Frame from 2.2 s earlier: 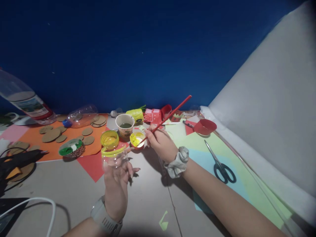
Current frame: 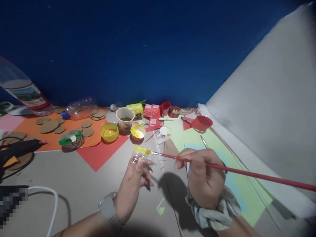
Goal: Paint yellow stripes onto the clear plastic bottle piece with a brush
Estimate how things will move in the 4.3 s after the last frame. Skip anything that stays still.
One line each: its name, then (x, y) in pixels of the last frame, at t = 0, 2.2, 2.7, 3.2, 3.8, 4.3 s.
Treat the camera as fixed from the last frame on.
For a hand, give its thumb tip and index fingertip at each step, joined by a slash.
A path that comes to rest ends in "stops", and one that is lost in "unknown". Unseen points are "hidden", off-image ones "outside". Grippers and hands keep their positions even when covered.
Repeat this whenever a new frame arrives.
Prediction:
clear plastic bottle piece with yellow stripe: (142, 156) (148, 155) (148, 156) (149, 156) stops
left hand: (141, 158)/(149, 162) (139, 155)/(153, 161) (139, 155)/(158, 165) stops

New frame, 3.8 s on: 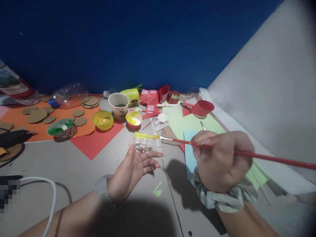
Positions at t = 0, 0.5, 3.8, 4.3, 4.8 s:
left hand: (134, 140)/(154, 151) (134, 141)/(156, 152) (150, 150)/(138, 143) (144, 147)/(141, 146) (133, 142)/(148, 147)
right hand: (212, 136)/(201, 146) (218, 134)/(207, 146) unknown

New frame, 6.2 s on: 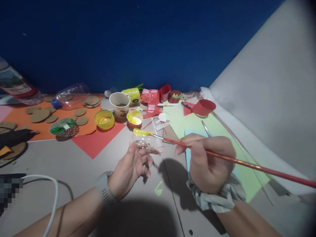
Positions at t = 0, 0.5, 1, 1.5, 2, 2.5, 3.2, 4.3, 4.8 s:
red-handled paintbrush: (225, 157) (228, 150) (229, 145) (226, 145) (227, 142) (227, 140) (228, 148) (162, 94) (158, 98)
clear plastic bottle piece with yellow stripe: (143, 139) (144, 139) (143, 140) (144, 139) (141, 139) (141, 139) (142, 139) (149, 156) (127, 143)
left hand: (133, 139)/(149, 147) (130, 140)/(153, 152) (130, 139)/(151, 153) (131, 140)/(152, 153) (129, 139)/(150, 152) (129, 139)/(150, 153) (129, 139)/(150, 151) (129, 161)/(153, 158) unknown
right hand: (195, 142)/(197, 149) (203, 139)/(204, 146) (201, 135)/(204, 143) (199, 135)/(201, 143) (200, 132)/(204, 141) (200, 130)/(204, 140) (200, 133)/(203, 141) (142, 104)/(146, 113) (137, 107)/(140, 118)

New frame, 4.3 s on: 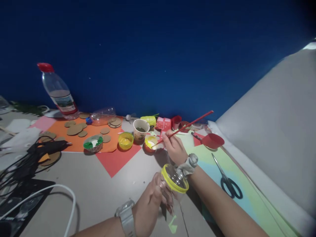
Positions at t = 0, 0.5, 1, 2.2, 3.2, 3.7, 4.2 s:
red-handled paintbrush: (182, 129) (178, 131) (177, 130) (183, 128) (190, 194) (187, 191) (181, 192)
clear plastic bottle piece with yellow stripe: (172, 184) (153, 168) (137, 154) (140, 151) (157, 166) stops
right hand: (164, 134)/(166, 142) (160, 136)/(160, 144) (160, 136)/(161, 145) (163, 135)/(165, 142) (168, 181)/(176, 170) (166, 174)/(175, 167) (161, 173)/(174, 169)

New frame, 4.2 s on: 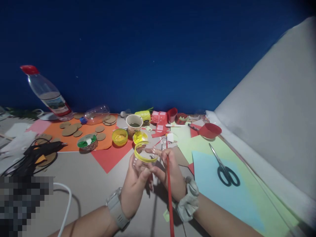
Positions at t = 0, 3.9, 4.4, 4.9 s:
red-handled paintbrush: (169, 183) hidden hidden (191, 188)
clear plastic bottle piece with yellow stripe: (146, 158) (138, 161) stops
left hand: (148, 164)/(145, 155) (130, 157)/(128, 182) (129, 156)/(128, 182) (129, 154)/(129, 181)

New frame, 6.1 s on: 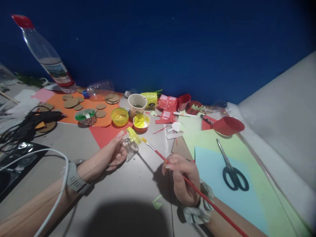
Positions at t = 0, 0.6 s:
red-handled paintbrush: (190, 183) (177, 175)
left hand: (124, 130)/(124, 159) (119, 147)/(124, 157)
right hand: (169, 170)/(165, 168) (166, 159)/(167, 159)

